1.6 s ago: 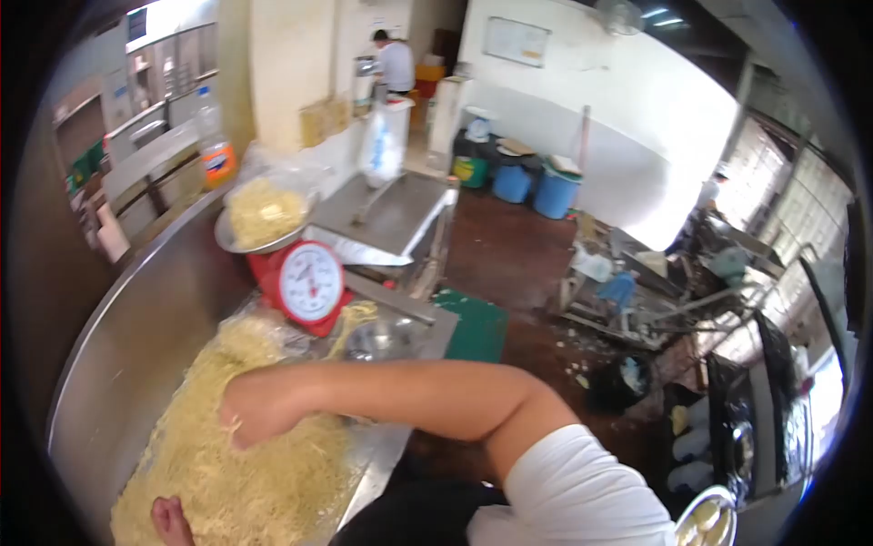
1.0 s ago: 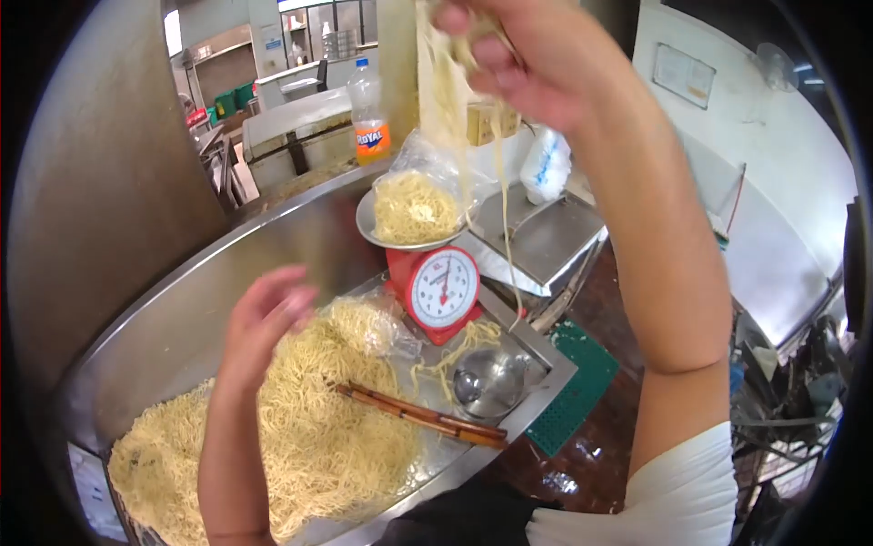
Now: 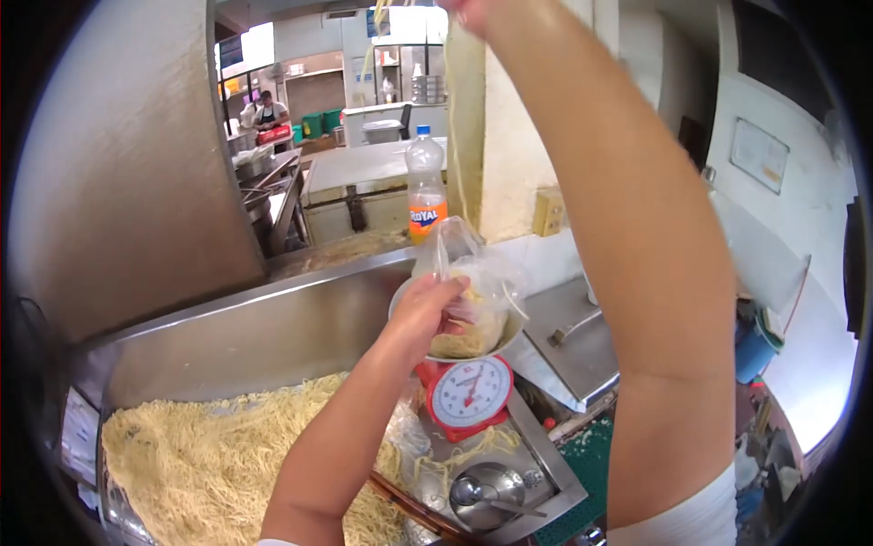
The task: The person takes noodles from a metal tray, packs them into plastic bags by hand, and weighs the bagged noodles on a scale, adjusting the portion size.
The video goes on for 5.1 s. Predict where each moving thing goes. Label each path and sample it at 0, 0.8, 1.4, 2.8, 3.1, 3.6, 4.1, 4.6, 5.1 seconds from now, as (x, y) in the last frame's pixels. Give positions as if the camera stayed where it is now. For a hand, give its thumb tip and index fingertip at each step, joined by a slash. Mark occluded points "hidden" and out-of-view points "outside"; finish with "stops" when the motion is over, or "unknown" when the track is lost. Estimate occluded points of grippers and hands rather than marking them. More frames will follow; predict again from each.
clear plastic bag of noodles: (448, 302) (463, 317) (454, 316) (441, 311) stops
pile of yellow noodles: (225, 457) (225, 457) (225, 457) (225, 457) (197, 490) (222, 476) stops
handful of noodle strands: hidden hidden hidden hidden hidden (114, 457) (241, 484) (184, 438) (377, 165)

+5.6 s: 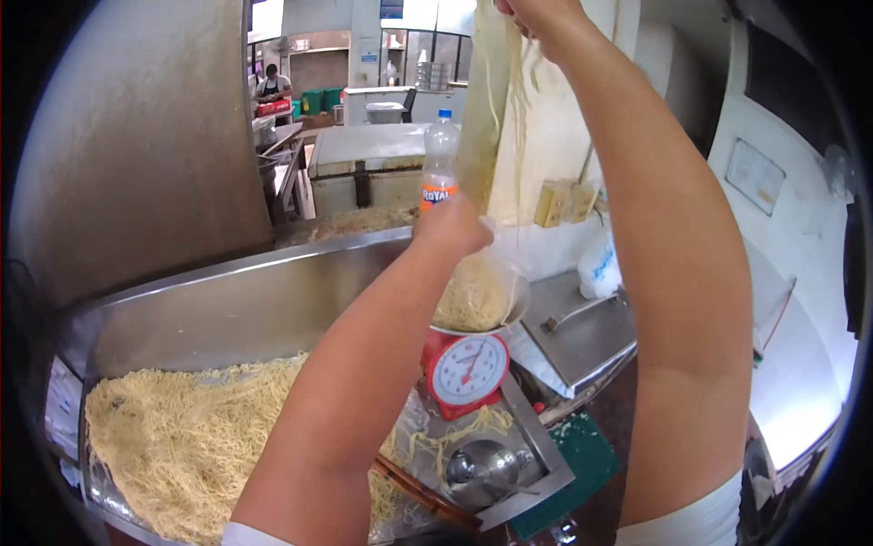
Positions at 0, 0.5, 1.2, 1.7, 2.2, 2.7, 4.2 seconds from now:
pile of yellow noodles: (205, 444) (205, 444) (205, 444) (205, 444) (205, 444) (163, 444) (176, 444)
left hand: (484, 226)/(460, 213) (441, 205)/(443, 216) (442, 237)/(438, 232) (433, 267)/(419, 243) (161, 483)/(149, 476) (127, 454)/(120, 444) (145, 469)/(144, 458)
right hand: outside (476, 253)/(481, 248) (488, 304)/(522, 305) (471, 235)/(469, 218) (216, 448)/(208, 436) (174, 435)/(182, 434) (206, 485)/(206, 476)

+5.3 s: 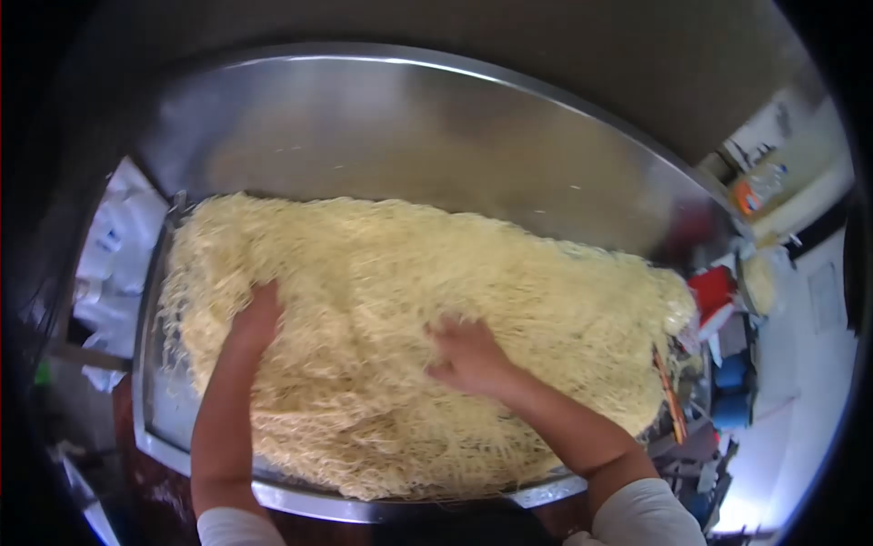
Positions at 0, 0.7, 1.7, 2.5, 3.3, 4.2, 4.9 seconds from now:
pair of long wooden chopsticks: (668, 393) (662, 385) (681, 376) (634, 397) (647, 414) stops
pile of yellow noodles: (402, 334) (488, 342) (501, 342) (473, 324) (438, 310) stops
small pinch of noodle strands: hidden hidden hidden hidden hidden (705, 425) (821, 351)
left hand: (279, 310)/(272, 282) (485, 366)/(485, 336) (655, 286)/(635, 244) (572, 443)/(561, 423) (553, 446)/(540, 437) (715, 427)/(714, 420) (643, 429)/(633, 418)
right hand: (438, 362)/(442, 334) (664, 396)/(667, 380) (724, 414)/(724, 392) (665, 413)/(675, 382) (789, 299)/(787, 291) (693, 438)/(687, 431) (827, 352)/(824, 342)

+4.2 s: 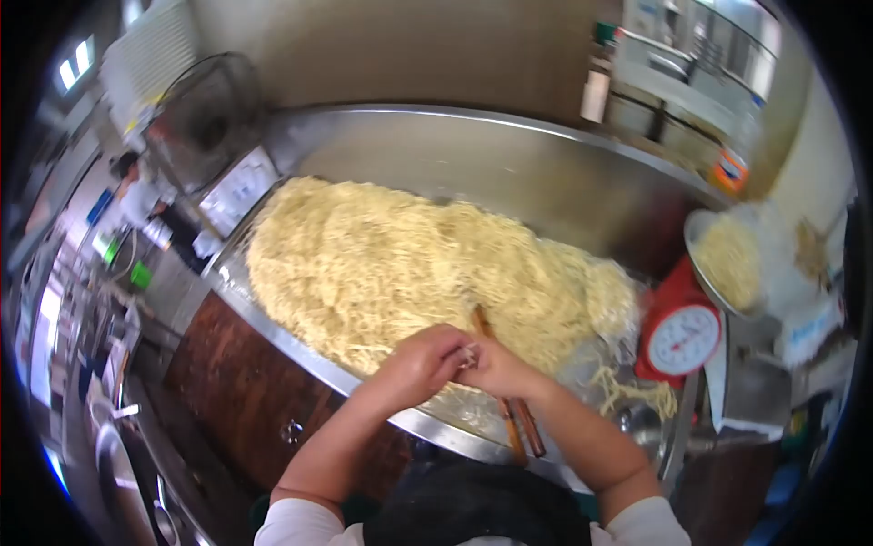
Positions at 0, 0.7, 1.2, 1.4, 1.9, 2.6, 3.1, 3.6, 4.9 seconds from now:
clear plastic bag of noodles: (737, 259) (737, 259) (737, 259) (747, 282) (744, 258) (759, 229) (437, 387) (410, 386) (464, 390)
small pinch of noodle strands: (468, 356) (686, 196) hidden hidden hidden hidden hidden hidden hidden
left hand: (462, 353)/(468, 343) (429, 347)/(424, 330) (769, 240)/(749, 229) (780, 238)/(769, 220) (750, 183)/(748, 183) (711, 101)/(711, 105) (378, 340)/(387, 348) (361, 383)/(352, 352) (449, 384)/(448, 361)
right hand: (454, 371)/(443, 350) (712, 190)/(687, 172) unknown

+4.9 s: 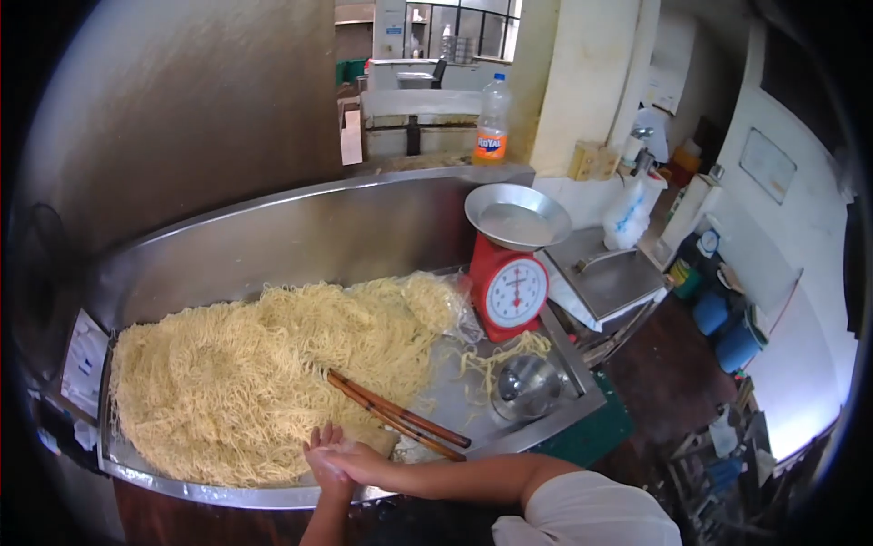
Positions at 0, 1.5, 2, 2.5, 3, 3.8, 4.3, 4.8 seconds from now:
clear plastic bag of noodles: (366, 442) (349, 468) (321, 462) (337, 476) outside hidden hidden hidden
left hand: (351, 446)/(336, 429) (336, 459)/(334, 449) (340, 459)/(342, 472) (367, 459)/(357, 455) outside unknown
right hand: (318, 447)/(324, 458) (343, 452)/(338, 428) (351, 459)/(343, 450) (365, 458)/(365, 456) outside outside (156, 523)/(157, 515) (135, 462)/(140, 456)

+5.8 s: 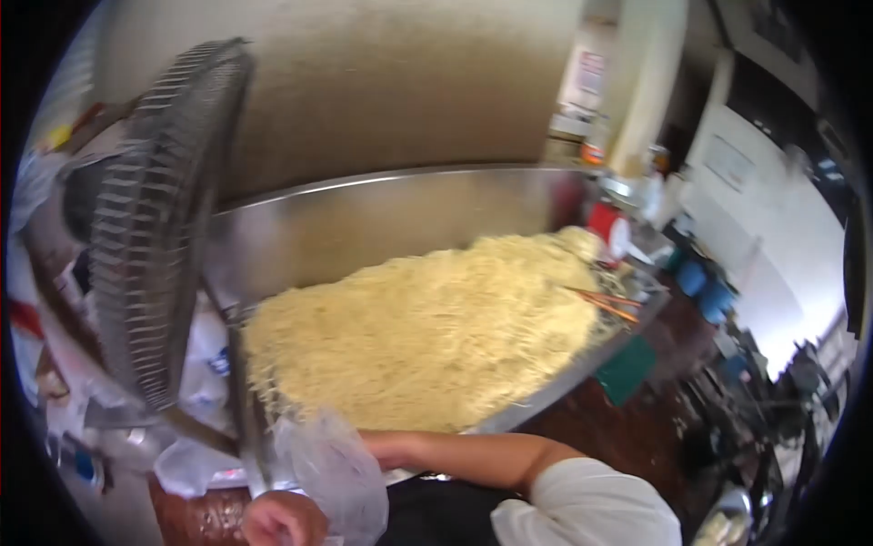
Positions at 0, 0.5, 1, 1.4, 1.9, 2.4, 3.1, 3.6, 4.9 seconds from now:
empty clear plastic bag: (331, 475) (372, 428) (365, 420) (403, 410) (338, 452) (355, 490) (361, 491) (356, 465) (307, 264)
pile of yellow noodles: (423, 334) (423, 334) (423, 334) (423, 334) (423, 334) (423, 338) (436, 328) (438, 318) (438, 318)
large clump of noodles: hidden hidden hidden hidden hidden hidden (334, 330) (390, 155) (424, 318)
left hand: (274, 534)/(288, 537) (358, 446)/(361, 445) (315, 422)/(318, 418) (373, 413)/(371, 410) (277, 436)/(286, 441) (304, 502)/(315, 500) (324, 496)/(328, 494) (307, 460)/(311, 457) (246, 264)/(272, 259)
right hand: (328, 455)/(321, 465) (395, 415)/(382, 407) (399, 398)/(385, 393) (422, 384)/(417, 380) (353, 365)/(333, 337) (308, 349)/(294, 326) (343, 358)/(342, 335) (391, 119)/(382, 106) (441, 341)/(423, 321)

